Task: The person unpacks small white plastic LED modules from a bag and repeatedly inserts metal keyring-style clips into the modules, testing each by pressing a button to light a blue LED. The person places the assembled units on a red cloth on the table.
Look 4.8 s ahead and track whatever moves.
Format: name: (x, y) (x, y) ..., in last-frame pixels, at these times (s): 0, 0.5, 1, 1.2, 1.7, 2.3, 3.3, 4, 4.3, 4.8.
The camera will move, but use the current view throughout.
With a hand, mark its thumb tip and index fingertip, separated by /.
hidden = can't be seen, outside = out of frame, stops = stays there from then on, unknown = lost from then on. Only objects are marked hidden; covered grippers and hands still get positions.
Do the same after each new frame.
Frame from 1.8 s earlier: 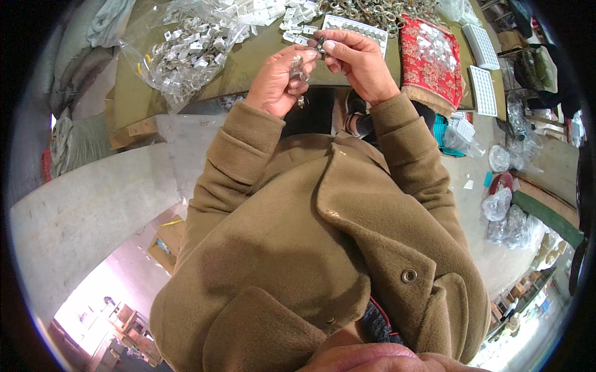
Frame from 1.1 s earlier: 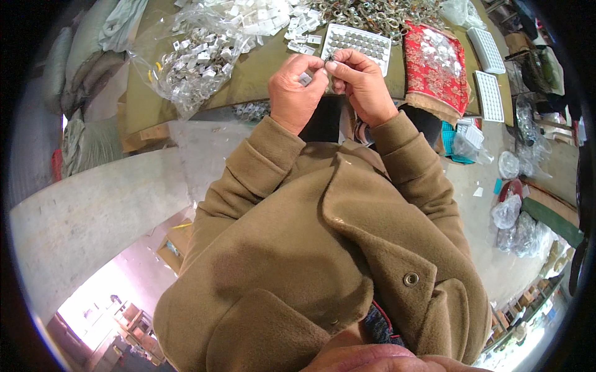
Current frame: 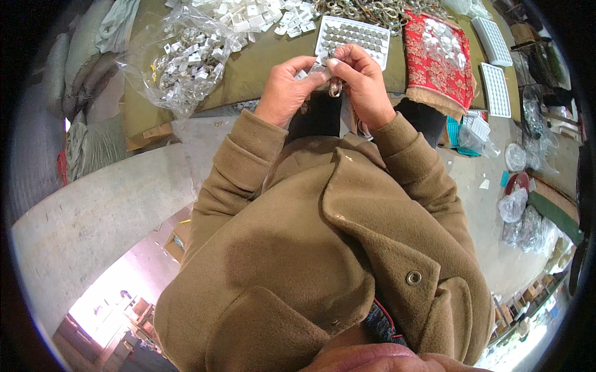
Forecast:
metal keychain with white LED module: (303, 93) (311, 105) (310, 107) (314, 107) (313, 108) (314, 102) (321, 89) (333, 99) (334, 94) (334, 101)
metal keyring with clip and LED: (335, 86) (336, 90) (331, 96) (332, 93) (344, 83) (351, 62) (340, 102) (362, 93) (359, 89) (342, 113)
white hinged plastic module case: (318, 70) (320, 71) (322, 65) (330, 58) (323, 60) (321, 60) (330, 58) (353, 67) (353, 62) (355, 71)
silver button battery: hidden hidden hidden hidden hidden hidden hidden hidden (377, 49) (358, 68)
left hand: (326, 74)/(323, 58) (310, 68)/(319, 60) (316, 69)/(317, 52) (320, 72)/(322, 57) (325, 65)/(324, 60) (315, 62)/(321, 58) (325, 66)/(334, 63) (349, 76)/(356, 74) (347, 69)/(354, 69) (351, 75)/(354, 69)
right hand: (333, 62)/(334, 60) (339, 66)/(335, 63) (332, 72)/(329, 73) (330, 73)/(329, 72) (342, 67)/(335, 59) (344, 70)/(346, 55) (379, 70)/(381, 65) (384, 51)/(385, 45) (380, 53)/(381, 45) (361, 73)/(365, 64)

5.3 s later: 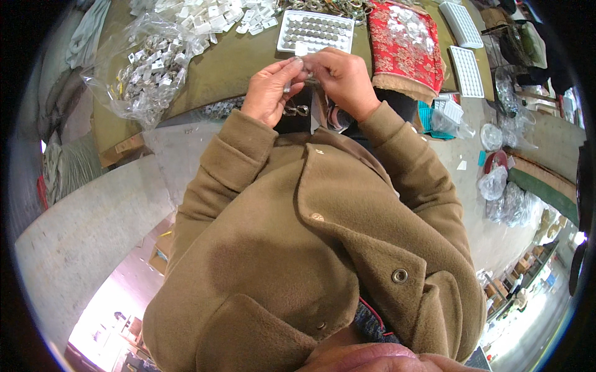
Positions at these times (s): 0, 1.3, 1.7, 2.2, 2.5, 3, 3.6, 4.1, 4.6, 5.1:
metal keychain with white LED module: (288, 95) (286, 96) (291, 111) (291, 98) (296, 101) (312, 107) (347, 109) (352, 114) (350, 120) (304, 119)
metal keyring with clip and LED: (303, 107) (302, 110) (303, 111) (319, 93) (325, 89) (329, 103) (375, 106) (359, 94) (347, 92) (303, 96)
white hinged plastic module case: (303, 56) (298, 61) (305, 59) (312, 66) (318, 66) (339, 86) (367, 94) (368, 72) (366, 65) (321, 68)
small clear plastic tab: hidden hidden hidden hidden hidden hidden hidden (407, 41) (379, 66) (331, 66)
left hand: (295, 63)/(300, 60) (296, 65)/(300, 59) (300, 68)/(304, 58) (297, 69)/(309, 64) (303, 67)/(308, 67) (323, 75)/(332, 82) (365, 95)/(371, 95) (363, 66)/(371, 73) (360, 58)/(366, 65) (316, 63)/(323, 70)
right hand: (314, 63)/(310, 57) (311, 60)/(304, 56) (309, 59)/(316, 45) (313, 60)/(300, 66) (323, 65)/(305, 61) (341, 95)/(338, 70) (406, 80)/(405, 68) (410, 46)/(406, 43) (387, 66)/(385, 65) (339, 69)/(339, 64)

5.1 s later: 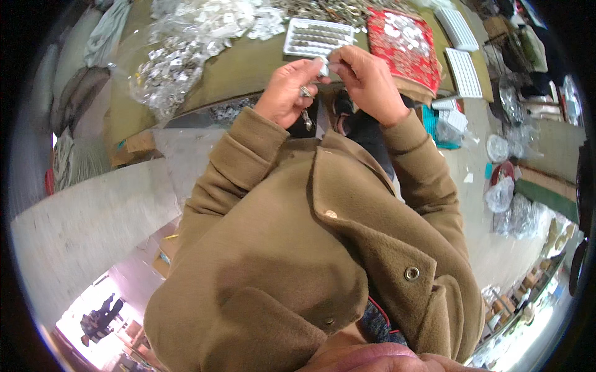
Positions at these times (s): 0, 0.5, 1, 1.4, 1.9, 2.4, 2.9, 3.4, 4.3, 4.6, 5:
metal keychain with white LED module: (306, 113) (274, 117) hidden hidden hidden hidden hidden hidden hidden hidden hidden
metal keyring with clip and LED: (305, 92) (272, 94) hidden hidden hidden hidden hidden hidden hidden hidden hidden
white hinged plastic module case: (322, 67) (284, 74) (214, 33) hidden hidden hidden hidden hidden hidden hidden hidden
metal keyring with clip and LED: hidden hidden hidden hidden outside (298, 1) (281, 50) (271, 56) (297, 69) (304, 69) (303, 63)
small clear plastic tab: (331, 64) (292, 71) hidden hidden hidden hidden hidden hidden hidden hidden hidden
left hand: (318, 62)/(324, 69) (279, 67)/(283, 73) (216, 41)/(223, 34) (180, 40)/(177, 27) (293, 55)/(302, 55) (268, 29)/(264, 9) (272, 44)/(275, 41) (266, 57)/(267, 57) (293, 60)/(292, 58) (297, 62)/(295, 62) (294, 67)/(296, 63)
right hand: (338, 67)/(338, 62) (296, 69)/(294, 66) (332, 38)/(332, 39) (347, 2)/outside outside outside (272, 28)/(276, 29) (281, 53)/(272, 42) (303, 53)/(302, 49) (307, 55)/(305, 51) (312, 54)/(312, 51)

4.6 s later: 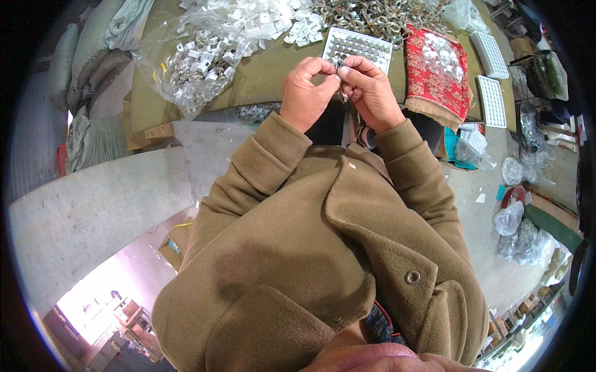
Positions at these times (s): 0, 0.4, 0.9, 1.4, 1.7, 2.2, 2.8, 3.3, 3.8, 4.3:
metal keyring with clip and LED: (341, 84) (340, 77) (338, 89) (336, 84) (337, 88) (340, 91) (337, 87) (343, 84) (353, 84) (349, 86)
white hinged plastic module case: hidden hidden (291, 43) (317, 51) (328, 66) (332, 66) (339, 58) (324, 61) (325, 65) (322, 67)
left hand: (335, 76)/(332, 75) (330, 79)/(332, 75) (294, 44)/(289, 40) (318, 63)/(319, 50) (323, 71)/(324, 58) (326, 71)/(326, 56) (331, 73)/(333, 55) (324, 69)/(327, 66) (318, 65)/(326, 60) (310, 66)/(324, 62)

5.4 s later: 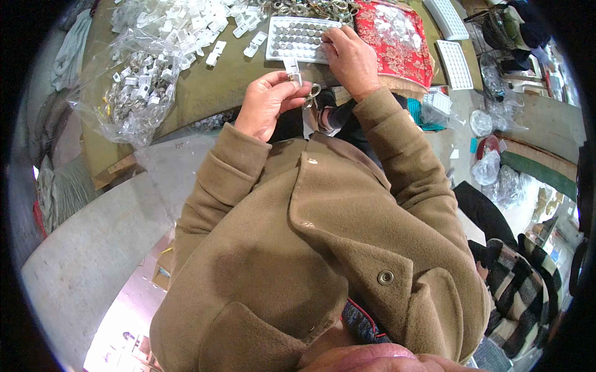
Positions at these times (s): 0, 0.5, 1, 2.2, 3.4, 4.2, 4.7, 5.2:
metal keyring with clip and LED: (312, 94) (308, 84) (303, 92) (281, 87) hidden (320, 103) (350, 105) (343, 103)
white hinged plastic module case: (292, 72) (292, 57) (297, 66) (267, 58) (301, 69) (325, 74) (352, 88) (358, 81)
silver button battery: hidden (318, 38) (298, 65) (268, 65) hidden hidden hidden hidden
left hand: (294, 80)/(301, 76) (289, 67)/(296, 63) (293, 74)/(296, 65) (262, 68)/(269, 62) (295, 74)/(306, 69) (315, 67)/(326, 70) (348, 87)/(357, 89) (354, 78)/(363, 83)
right hand: (327, 44)/(327, 38) (322, 44)/(322, 36) (304, 68)/(307, 62) (285, 48)/(285, 41) (306, 60)/(301, 66) (332, 87)/(322, 59) (376, 85)/(373, 69) (391, 66)/(392, 62)

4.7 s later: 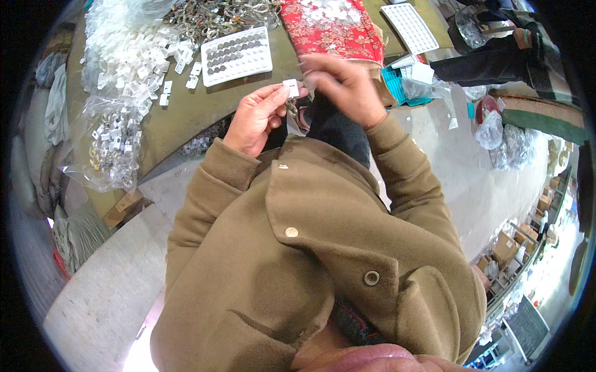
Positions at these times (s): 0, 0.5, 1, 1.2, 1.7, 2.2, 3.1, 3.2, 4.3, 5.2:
metal keyring with clip and LED: (292, 106) (286, 106) (284, 108) (274, 111) (261, 114) (245, 124) (244, 125) (244, 125) (254, 117) (239, 107)
white hinged plastic module case: (291, 88) (295, 80) (286, 81) (284, 79) (258, 82) (240, 91) (236, 95) (237, 95) (241, 87) hidden
metal keyring with orange piece: hidden hidden hidden hidden hidden hidden hidden hidden (288, 1) (237, 54)
small clear plastic tab: hidden hidden (337, 49) (323, 57) (274, 69) (238, 79) (243, 92) (244, 92) hidden hidden
left hand: (284, 89)/(297, 87) (288, 78)/(303, 79) (274, 79)/(295, 80) (269, 77)/(293, 78) (242, 82)/(262, 82) (224, 93)/(242, 90) (223, 94)/(236, 98) (224, 94)/(237, 98) (239, 83)/(245, 79) (222, 58)/(232, 50)
right hand: (314, 78)/(306, 62) (335, 51)/(336, 46) (341, 43)/(338, 43) (335, 48)/(328, 49) (286, 67)/(276, 53) (242, 76)/(240, 71) (244, 90)/(241, 86) (245, 88)/(243, 85) (281, 0)/outside (258, 60)/(258, 56)

